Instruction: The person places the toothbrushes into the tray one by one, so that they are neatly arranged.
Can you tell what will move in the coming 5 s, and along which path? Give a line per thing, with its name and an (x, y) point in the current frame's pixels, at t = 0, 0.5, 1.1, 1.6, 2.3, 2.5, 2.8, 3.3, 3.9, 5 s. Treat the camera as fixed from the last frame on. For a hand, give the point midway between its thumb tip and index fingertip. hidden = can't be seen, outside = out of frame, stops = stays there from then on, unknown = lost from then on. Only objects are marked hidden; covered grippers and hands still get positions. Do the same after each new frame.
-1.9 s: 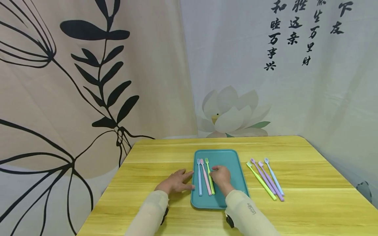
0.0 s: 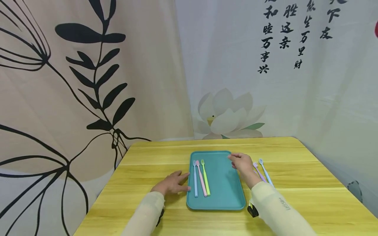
right hand: (226, 155) (246, 151) (264, 157) (266, 167) (264, 171) (263, 172) (262, 173) (262, 173) (264, 173) (262, 166)

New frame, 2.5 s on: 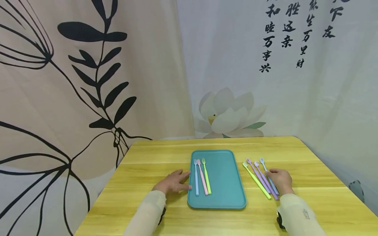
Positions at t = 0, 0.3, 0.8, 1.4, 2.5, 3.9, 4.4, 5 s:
light blue toothbrush: (270, 177) (270, 177) (270, 176) (270, 175) (269, 169) (248, 161) (244, 161) (238, 163)
right hand: (264, 171) (264, 172) (263, 172) (265, 172) (264, 165) (243, 158) (239, 159) (234, 161)

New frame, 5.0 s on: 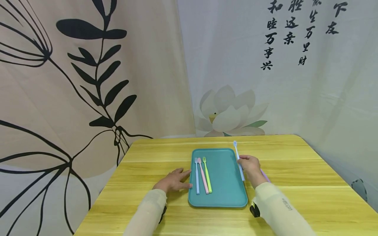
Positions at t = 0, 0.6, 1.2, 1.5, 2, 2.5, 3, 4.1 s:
light blue toothbrush: (239, 161) (232, 164) (226, 167) (223, 168) (219, 172) (216, 172) (214, 174) (213, 175)
right hand: (234, 159) (228, 161) (222, 164) (219, 166) (215, 169) (212, 170) stops

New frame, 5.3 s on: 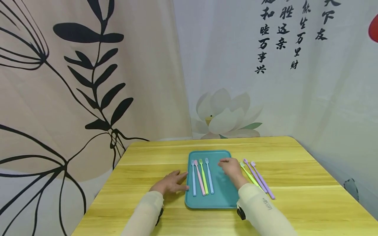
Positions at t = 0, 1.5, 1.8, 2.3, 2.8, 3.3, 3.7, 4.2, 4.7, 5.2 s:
right hand: (216, 162) (248, 156) (253, 159) (258, 165) (258, 172) (258, 174) (257, 174) (256, 175) (257, 174) (259, 172)

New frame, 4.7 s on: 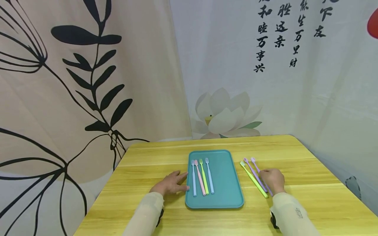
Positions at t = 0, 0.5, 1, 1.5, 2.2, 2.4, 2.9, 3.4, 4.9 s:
purple toothbrush: (263, 178) (264, 176) (263, 172) (258, 170) (251, 168) (249, 168) (242, 166) (237, 166) (226, 169)
right hand: (257, 173) (259, 171) (257, 167) (252, 165) (246, 164) (244, 164) (238, 163) (233, 163) (222, 165)

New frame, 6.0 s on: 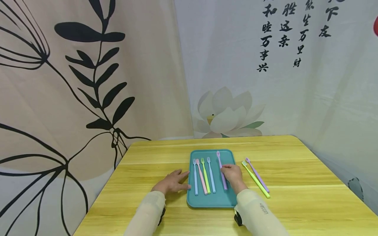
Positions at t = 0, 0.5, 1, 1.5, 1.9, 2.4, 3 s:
right hand: (219, 168) (216, 169) (214, 170) (214, 172) (214, 172) (216, 169) (225, 162)

